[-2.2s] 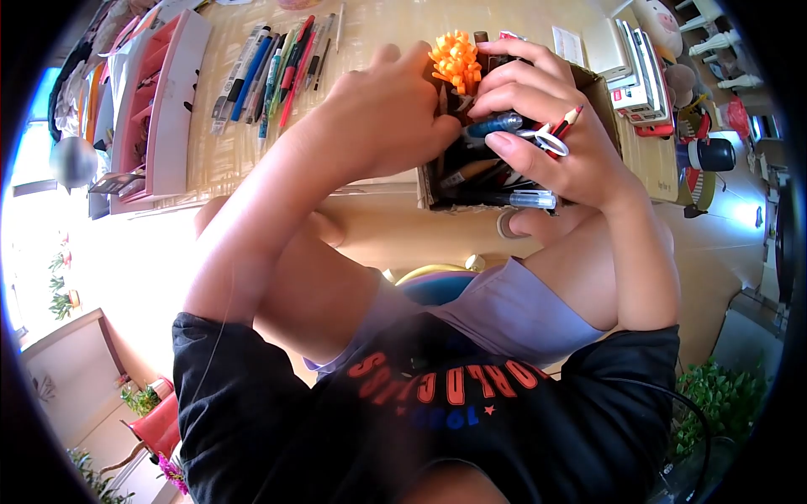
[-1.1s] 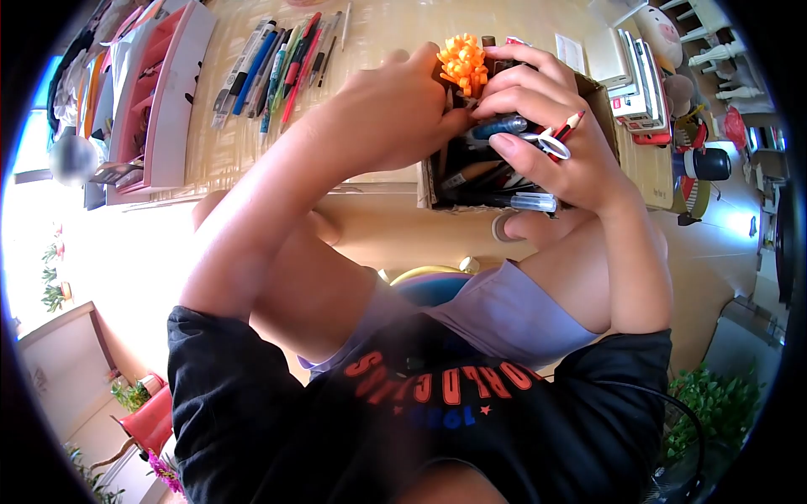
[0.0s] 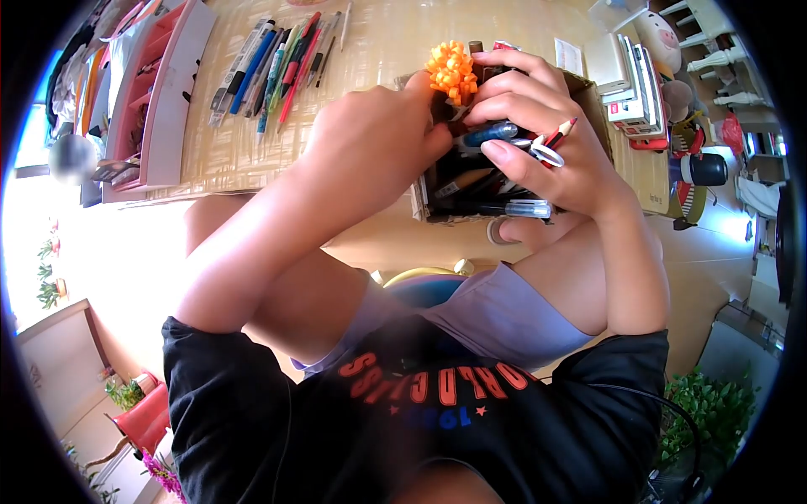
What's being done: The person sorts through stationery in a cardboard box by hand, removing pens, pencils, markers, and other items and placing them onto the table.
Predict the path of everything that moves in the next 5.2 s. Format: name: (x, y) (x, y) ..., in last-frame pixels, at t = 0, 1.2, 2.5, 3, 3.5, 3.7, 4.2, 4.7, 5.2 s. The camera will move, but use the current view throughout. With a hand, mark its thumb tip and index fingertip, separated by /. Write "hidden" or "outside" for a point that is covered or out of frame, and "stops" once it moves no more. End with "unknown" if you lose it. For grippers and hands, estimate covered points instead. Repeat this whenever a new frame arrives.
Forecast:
orange flower-topped pen: (451, 73) (454, 53) (453, 66) stops
pale wooden pencil: (345, 28) (345, 28) (345, 28) (345, 28) (345, 28) (345, 28) (369, 58) (420, 132) (431, 152)
tan wooden pencil: hidden (481, 152) (455, 155) (459, 159) hidden hidden hidden hidden hidden
left hand: (441, 130)/(412, 111) (484, 150)/(470, 123) (446, 165)/(481, 130) (442, 177)/(471, 132) (317, 26)/(319, 23) (330, 38)/(321, 37) (353, 32)/(329, 37) (405, 149)/(408, 119) (433, 170)/(443, 129)

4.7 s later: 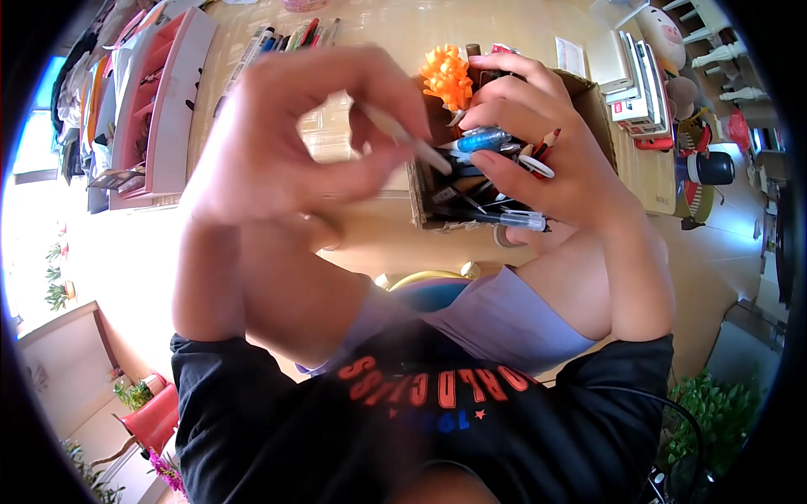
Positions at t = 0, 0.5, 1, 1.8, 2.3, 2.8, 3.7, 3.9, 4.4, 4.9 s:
cardboard box: (511, 151) (511, 151) (511, 151) (511, 151) (506, 159) (479, 152) stops
bunch of assorted pens and pencils: (497, 151) (494, 152) (492, 151) (498, 159) (500, 173) (489, 170) (501, 163) (502, 173) (487, 167) (461, 157)
orange flower-topped pen: (448, 78) (447, 77) (445, 79) (445, 78) (433, 102) (438, 79) (430, 92) (430, 93) (429, 81) (404, 78)
pale wooden pencil: (410, 141) (427, 159) (431, 164) (431, 224) hidden hidden hidden hidden hidden hidden
left hand: (394, 159)/(396, 129) (427, 177)/(437, 136) (425, 132)/(406, 113) (426, 165)/(433, 135) (414, 262)/(444, 170) (408, 220)/(431, 162) (522, 203)/(432, 175) (525, 241)/(436, 181) (493, 226)/(429, 151) (486, 217)/(422, 152)
right hand: (479, 161)/(480, 128) (479, 161)/(478, 126) (477, 161)/(477, 125) (491, 180)/(493, 143) (497, 192)/(487, 162) (514, 260)/(491, 176) (493, 231)/(476, 132) (504, 231)/(478, 135) (466, 220)/(458, 122) (438, 210)/(433, 114)

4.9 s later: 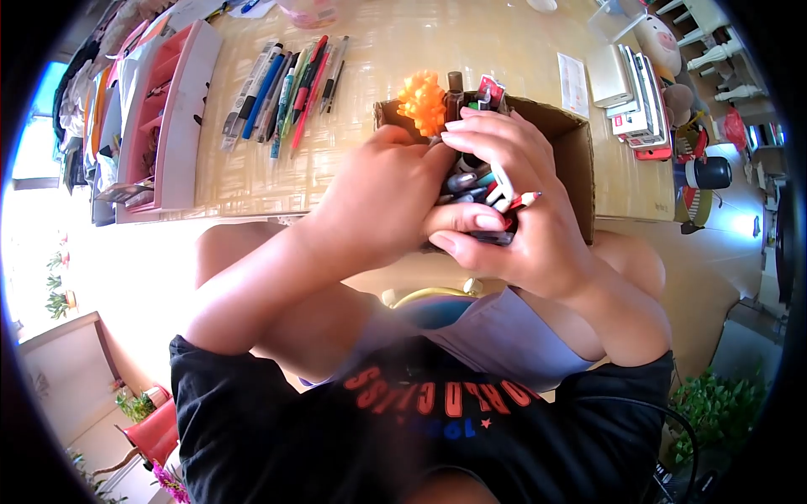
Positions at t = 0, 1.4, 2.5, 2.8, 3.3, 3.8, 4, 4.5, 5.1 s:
bunch of assorted pens and pencils: (477, 179) (445, 189) (360, 134) (355, 126) (340, 109) (358, 107) (356, 110) (360, 111) (342, 103)
orange flower-topped pen: (422, 102) (423, 87) (353, 54) (346, 55) (348, 60) (364, 71) (365, 70) (369, 73) (355, 67)
left hand: (500, 236)/(436, 172) (398, 145)/(412, 87) (287, 74)/(295, 62) (174, 30)/(188, 20) (226, 4)/(220, 5) outside outside outside (208, 1)/(204, 8)
right hand: (455, 230)/(452, 139) (438, 217)/(443, 208) (372, 171)/(367, 162) (354, 163)/(348, 159) (342, 154)/(322, 142) (352, 162)/(331, 153) (353, 161)/(333, 153) (354, 164)/(332, 153) (334, 147)/(316, 135)

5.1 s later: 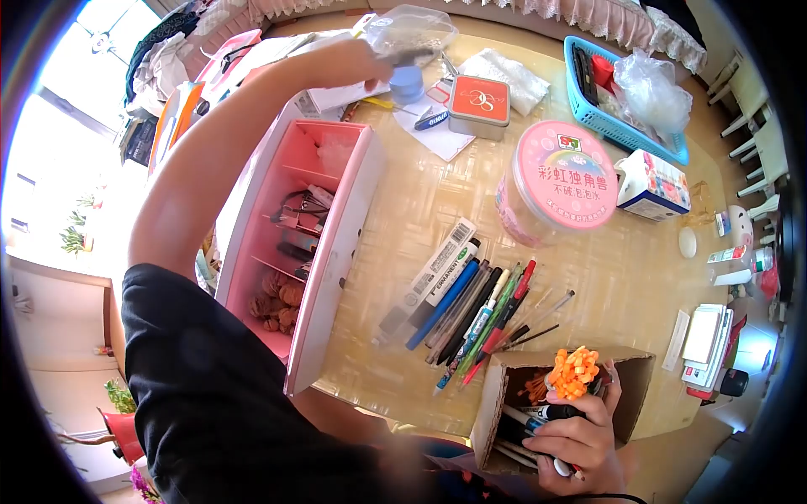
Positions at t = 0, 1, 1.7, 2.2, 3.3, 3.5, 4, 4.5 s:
bunch of assorted pens and pencils: (555, 413) (557, 418) (555, 440) (564, 443) (554, 453) stops
orange flower-topped pen: (574, 373) (575, 372) (573, 369) (572, 375) (569, 388) (568, 388) (565, 394) (560, 402)
handful of dark pens: (403, 58) (396, 34) (478, 391) (532, 453) (521, 411) (521, 429) (525, 449) (520, 458)
left hand: (374, 80)/(363, 85) (392, 62)/(376, 76) (515, 445)/(514, 433) (500, 468)/(517, 461) (519, 447)/(529, 420) (506, 467)/(526, 414) (494, 448)/(512, 422) (542, 404)/(533, 388)
right hand: (540, 455)/(532, 447) (536, 460)/(536, 448) (543, 443)/(541, 441) (546, 445)/(539, 438) (540, 464)/(542, 437) (541, 460)/(541, 439) (538, 477)/(532, 447) (538, 486)/(538, 464)

